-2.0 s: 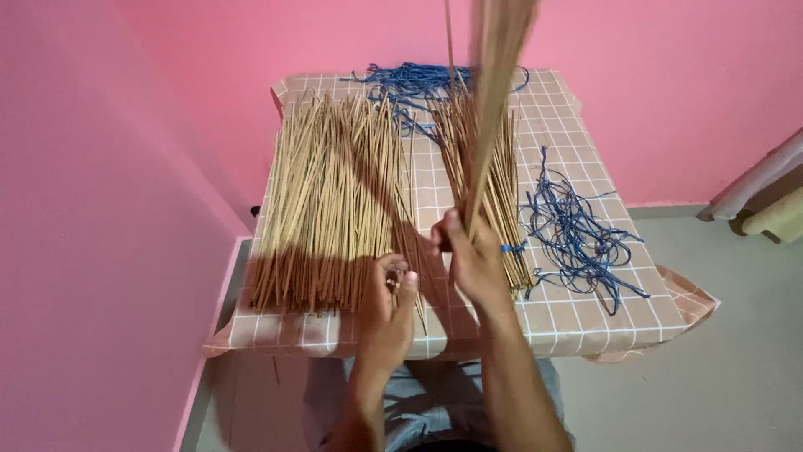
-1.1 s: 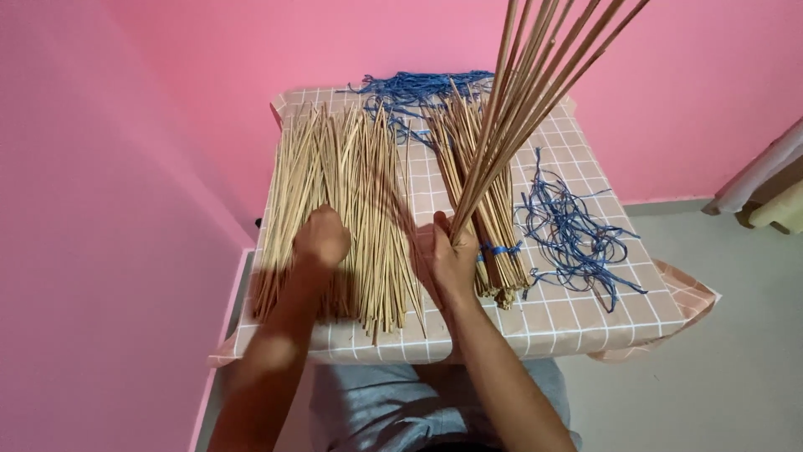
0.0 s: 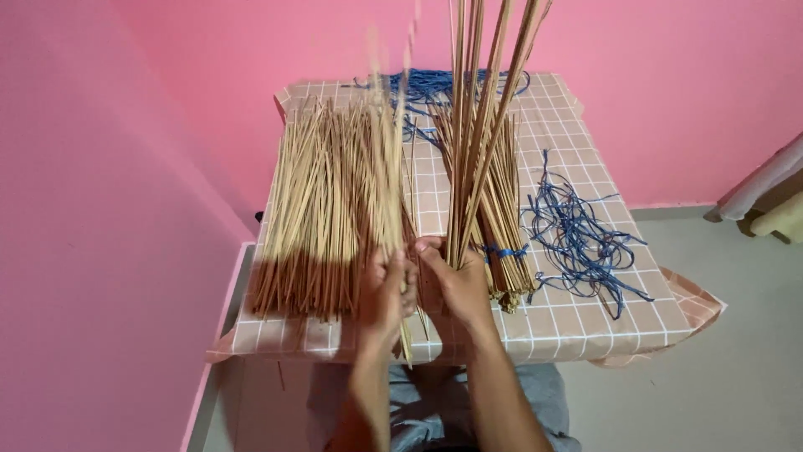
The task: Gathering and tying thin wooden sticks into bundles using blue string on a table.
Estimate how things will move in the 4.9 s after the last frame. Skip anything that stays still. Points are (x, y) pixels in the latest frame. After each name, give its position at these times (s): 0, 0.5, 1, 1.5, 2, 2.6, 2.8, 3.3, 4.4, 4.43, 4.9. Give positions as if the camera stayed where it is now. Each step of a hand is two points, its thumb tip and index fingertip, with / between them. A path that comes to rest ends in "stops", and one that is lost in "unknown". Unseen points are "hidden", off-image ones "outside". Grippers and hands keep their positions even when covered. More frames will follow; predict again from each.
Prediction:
bundle of thin wooden sticks: (479, 132) (458, 136) (494, 134) (476, 128) (490, 132) (549, 127) (522, 128) (484, 116) (569, 103) (564, 102) (472, 108)
small handful of wooden sticks: (391, 207) (393, 217) (390, 210) (384, 211) (389, 209) (381, 207) (376, 212) (379, 214) (337, 200) (336, 206) hidden
left hand: (396, 250)/(406, 247) (403, 265)/(415, 269) (400, 268)/(385, 257) (398, 267)/(406, 261) (414, 272)/(388, 260) (397, 267)/(410, 272) (402, 268)/(403, 263) (407, 269)/(412, 260) (353, 228)/(347, 234) (352, 230)/(345, 234) (405, 241)/(364, 210)
right hand: (424, 252)/(428, 266) (426, 241)/(419, 252) (441, 231)/(434, 243) (443, 241)/(432, 253) (426, 244)/(426, 247) (471, 229)/(456, 242) (445, 234)/(438, 247) (440, 239)/(429, 256) (466, 185)/(461, 216) (461, 183)/(458, 212) (421, 222)/(426, 245)

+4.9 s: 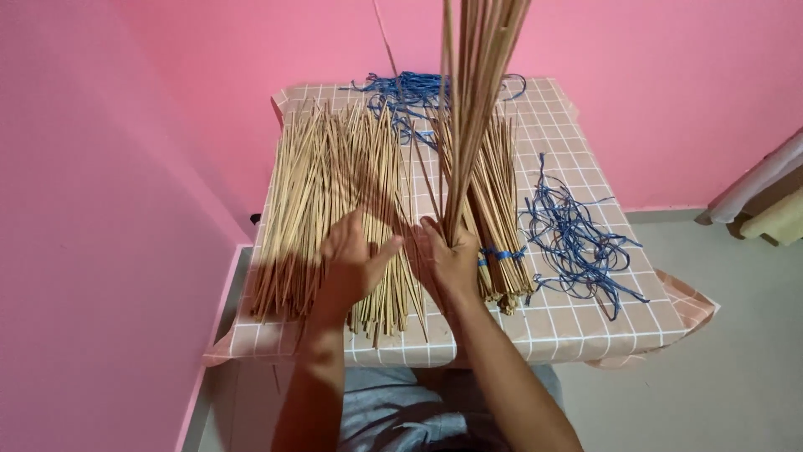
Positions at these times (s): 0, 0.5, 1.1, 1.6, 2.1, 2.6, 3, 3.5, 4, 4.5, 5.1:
bundle of thin wooden sticks: (472, 113) (491, 105) (453, 123) (438, 121) (477, 114) (432, 114) (436, 115) (370, 103) (340, 203) (330, 189) (347, 187)
piece of blue string: hidden hidden hidden hidden hidden hidden hidden hidden hidden (620, 236) (569, 112)
left hand: (405, 244)/(363, 213) (497, 201)/(477, 192) (481, 176)/(465, 166) (471, 185)/(465, 184) (478, 200)/(469, 220) (479, 198)/(463, 228) (478, 197)/(470, 234) (444, 182)/(319, 159) (461, 234)/(463, 229) (460, 217)/(426, 223) (481, 217)/(481, 145)
right hand: (421, 225)/(426, 248) (429, 232)/(424, 232) (427, 240)/(425, 233) (423, 244)/(421, 251) (416, 251)/(417, 258) (413, 243)/(416, 251) (415, 240)/(419, 248) (447, 234)/(443, 233) (477, 242)/(487, 238) (639, 253)/(628, 235) (581, 112)/(577, 105)

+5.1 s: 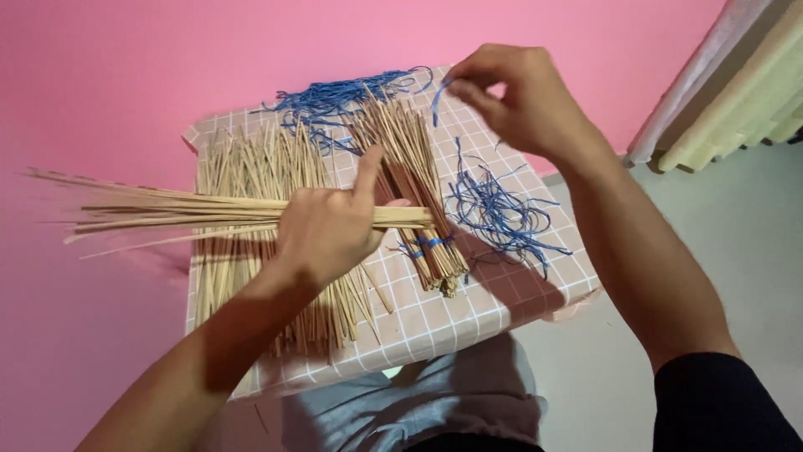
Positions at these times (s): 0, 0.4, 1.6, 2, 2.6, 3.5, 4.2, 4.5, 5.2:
bundle of thin wooden sticks: (245, 213) (283, 220) (204, 216) (212, 223) (211, 215) (353, 154) (376, 232) (367, 238) (365, 248)
piece of blue string: (439, 97) (386, 185) (363, 241) (375, 228) (383, 224) (416, 197) (408, 250) (390, 267) (389, 276)
left hand: (388, 213)/(372, 143) (367, 220)/(378, 177) (347, 211)/(344, 220) (353, 230)/(347, 240) (370, 230)/(362, 237) (435, 185)/(433, 175) (382, 246)/(398, 234) (374, 247)/(374, 235) (390, 273)/(372, 232)
right hand: (448, 95)/(445, 89) (394, 192)/(378, 162) (371, 291)/(362, 303) (403, 220)/(388, 232) (396, 247)/(393, 260) (432, 220)/(428, 220) (419, 239)/(418, 229) (397, 263)/(393, 255) (384, 285)/(386, 285)

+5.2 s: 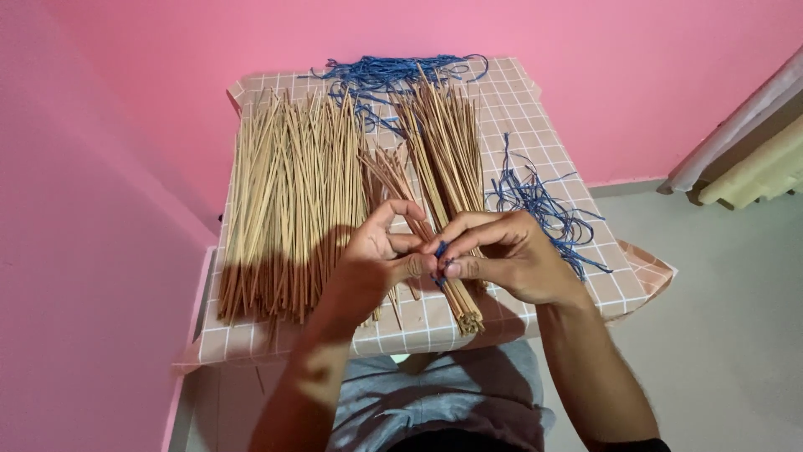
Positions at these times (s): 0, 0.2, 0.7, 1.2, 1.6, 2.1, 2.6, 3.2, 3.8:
bundle of thin wooden sticks: (423, 232) (422, 232) (431, 233) (433, 234) (435, 237) (438, 242) (433, 241) (426, 231) (418, 228)
piece of blue string: (443, 265) (440, 270) (447, 267) (444, 274) (450, 282) (450, 288) (449, 289) (443, 278) (432, 270)
left hand: (445, 262)/(428, 217) (442, 256)/(424, 223) (450, 270)/(442, 267) (434, 267)/(429, 273) (441, 266)/(437, 268) (454, 273)/(446, 271) (443, 284)/(434, 278) (440, 277)/(438, 282) (422, 274)/(426, 276)
right hand: (438, 273)/(441, 274) (438, 267)/(438, 266) (439, 272)/(437, 264) (445, 278)/(440, 262) (451, 277)/(445, 252) (454, 303)/(445, 301) (456, 290)/(449, 284) (452, 273)/(450, 282) (435, 268)/(423, 270)

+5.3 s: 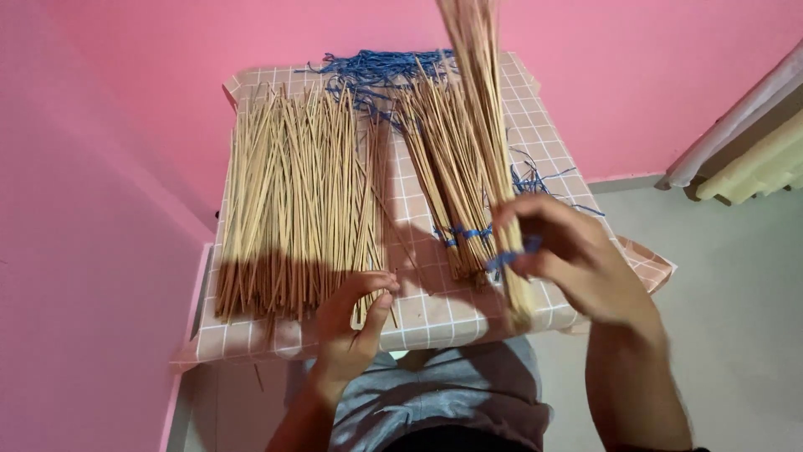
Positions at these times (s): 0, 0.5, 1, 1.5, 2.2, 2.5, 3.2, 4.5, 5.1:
bundle of thin wooden sticks: (493, 157) (456, 164) (453, 165) (453, 163) (453, 163) (453, 163) (453, 163) hidden hidden
piece of blue string: (507, 257) (469, 232) (470, 231) (474, 210) stops
bundle of thin wooden sticks: hidden hidden hidden hidden hidden (365, 200) (353, 197) (432, 226) (437, 100)
left hand: (386, 295)/(392, 286) (388, 297)/(394, 293) (390, 298)/(394, 296) (414, 309)/(415, 291) (396, 293)/(387, 276) (311, 319)/(292, 293) (392, 325)/(395, 300) (393, 310)/(376, 284) (372, 306)/(350, 262)
right hand: (518, 259)/(493, 232) (481, 208)/(474, 180) (471, 195)/(478, 179) (490, 187)/(492, 169) (387, 258)/(390, 251) (328, 223)/(366, 221) (344, 224)/(353, 226) (416, 255)/(440, 274) (373, 168)/(388, 188)

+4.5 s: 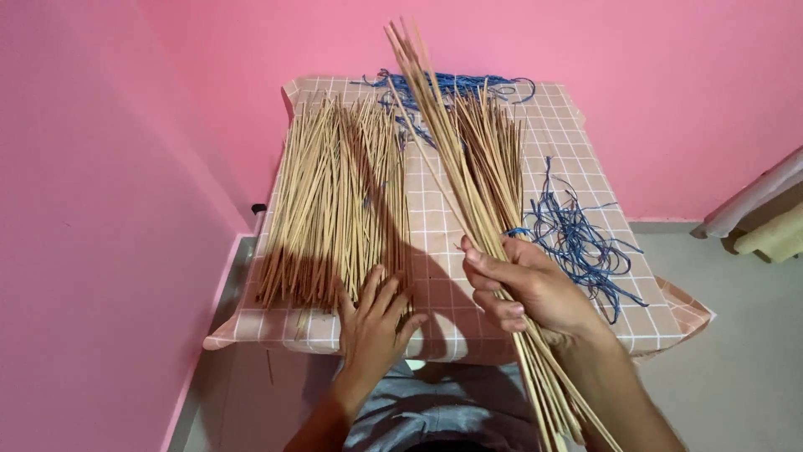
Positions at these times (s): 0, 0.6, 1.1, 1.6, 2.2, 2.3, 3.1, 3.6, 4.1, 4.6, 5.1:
bundle of thin wooden sticks: (487, 239) (511, 123) (514, 134) (503, 137) (510, 138) (505, 142) (407, 153) (365, 163) (389, 162) (374, 156) (378, 155)
few thin wooden sticks: hidden hidden hidden hidden hidden hidden (486, 154) (522, 126) (468, 141) (495, 148) (503, 160)
left hand: (427, 318)/(412, 290) (413, 309)/(395, 265) (464, 285)/(469, 275) (478, 262)/(480, 264) (477, 272)/(476, 273) (481, 279)/(475, 267) (450, 264)/(448, 260) (423, 253)/(426, 246) (433, 264)/(439, 271) (430, 265)/(432, 260) (423, 260)/(436, 277)
right hand: (469, 263)/(490, 285) (444, 177)/(451, 198) (441, 199)/(452, 227) (428, 207)/(446, 224) (451, 193)/(458, 234) (457, 176)/(466, 219) (448, 239)/(448, 244) (492, 221)/(467, 227) (453, 236)/(445, 243) (479, 227)/(455, 234) (483, 228)/(466, 238)

